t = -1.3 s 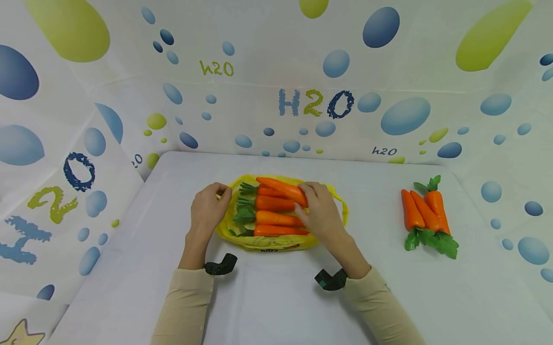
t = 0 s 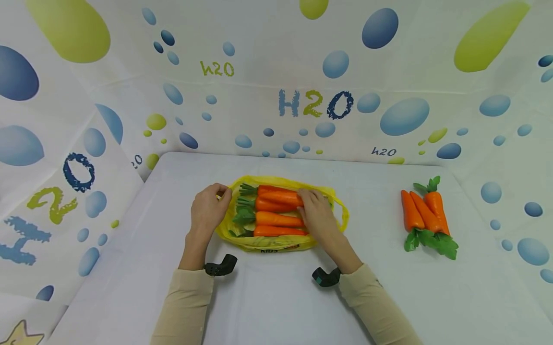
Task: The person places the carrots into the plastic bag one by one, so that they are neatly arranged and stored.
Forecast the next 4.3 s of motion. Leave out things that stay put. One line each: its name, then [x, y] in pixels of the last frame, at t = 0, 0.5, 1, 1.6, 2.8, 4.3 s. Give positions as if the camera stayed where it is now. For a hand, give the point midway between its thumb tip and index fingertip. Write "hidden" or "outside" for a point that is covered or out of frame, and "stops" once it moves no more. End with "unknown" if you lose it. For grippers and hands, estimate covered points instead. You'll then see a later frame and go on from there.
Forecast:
right hand: [291, 201] [294, 207] [290, 207] [295, 203] [331, 177] [389, 183]

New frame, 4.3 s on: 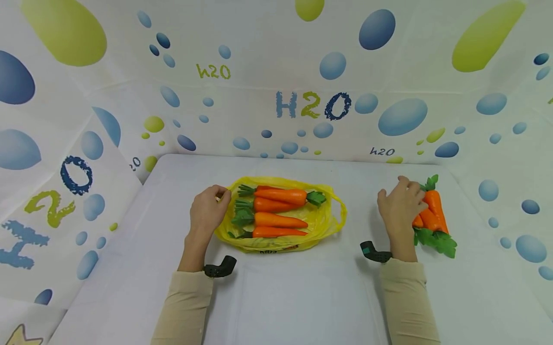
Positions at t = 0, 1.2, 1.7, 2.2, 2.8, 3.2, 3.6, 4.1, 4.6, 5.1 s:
orange toy carrot with green leaves: [416, 220] [416, 220] [407, 206] [404, 206] [398, 200] [396, 195] [390, 187] [385, 180] [376, 175] [365, 172]
right hand: [387, 184] [402, 208] [403, 209] [398, 208] [388, 207] [386, 200] [381, 192] [377, 186] [369, 181] [361, 177]

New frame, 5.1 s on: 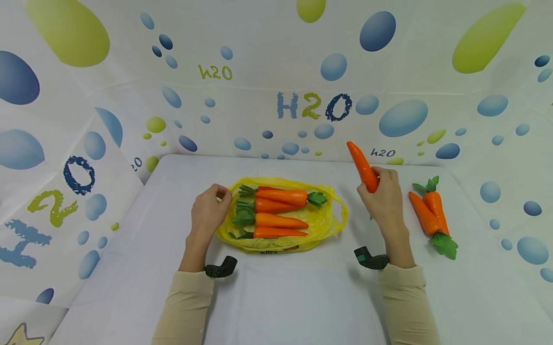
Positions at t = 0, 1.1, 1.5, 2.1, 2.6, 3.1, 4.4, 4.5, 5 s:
orange toy carrot with green leaves: [365, 169] [322, 175] [309, 179] [290, 189] [278, 198] [278, 204] [280, 208] stops
right hand: [362, 177] [323, 183] [311, 187] [294, 194] [283, 204] [282, 207] stops

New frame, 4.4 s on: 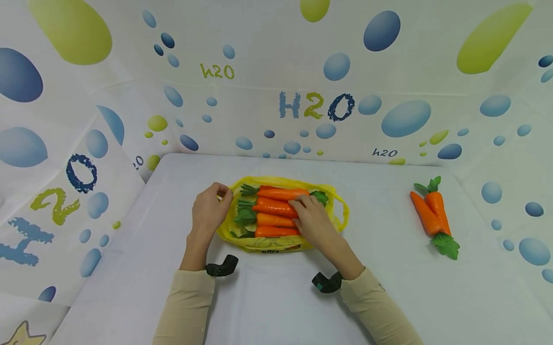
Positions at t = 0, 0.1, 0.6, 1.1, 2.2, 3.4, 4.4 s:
right hand: [284, 210] [284, 211] [285, 210] [288, 206] [306, 193] [340, 180] [369, 175]

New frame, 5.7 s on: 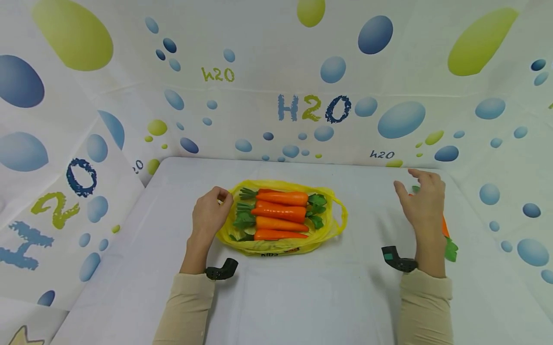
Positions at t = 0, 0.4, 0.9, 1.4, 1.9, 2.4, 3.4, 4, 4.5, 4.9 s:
orange toy carrot with green leaves: [423, 217] [423, 217] [423, 217] [423, 217] [423, 217] [423, 217] [423, 214] [424, 211] [425, 205] [423, 200]
right hand: [398, 176] [409, 178] [419, 184] [425, 192] [424, 200] [423, 210] [419, 218] [421, 216] [420, 210] [418, 205]

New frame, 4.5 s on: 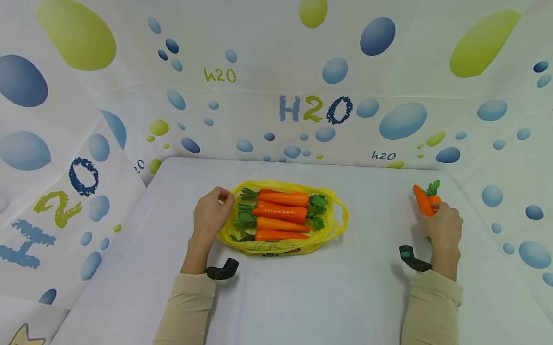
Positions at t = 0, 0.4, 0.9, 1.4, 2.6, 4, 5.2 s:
orange toy carrot with green leaves: [426, 206] [424, 201] [422, 195] [417, 190] [396, 182] [360, 175] [307, 192]
right hand: [422, 211] [420, 207] [416, 201] [411, 195] [393, 187] [358, 182] [309, 196]

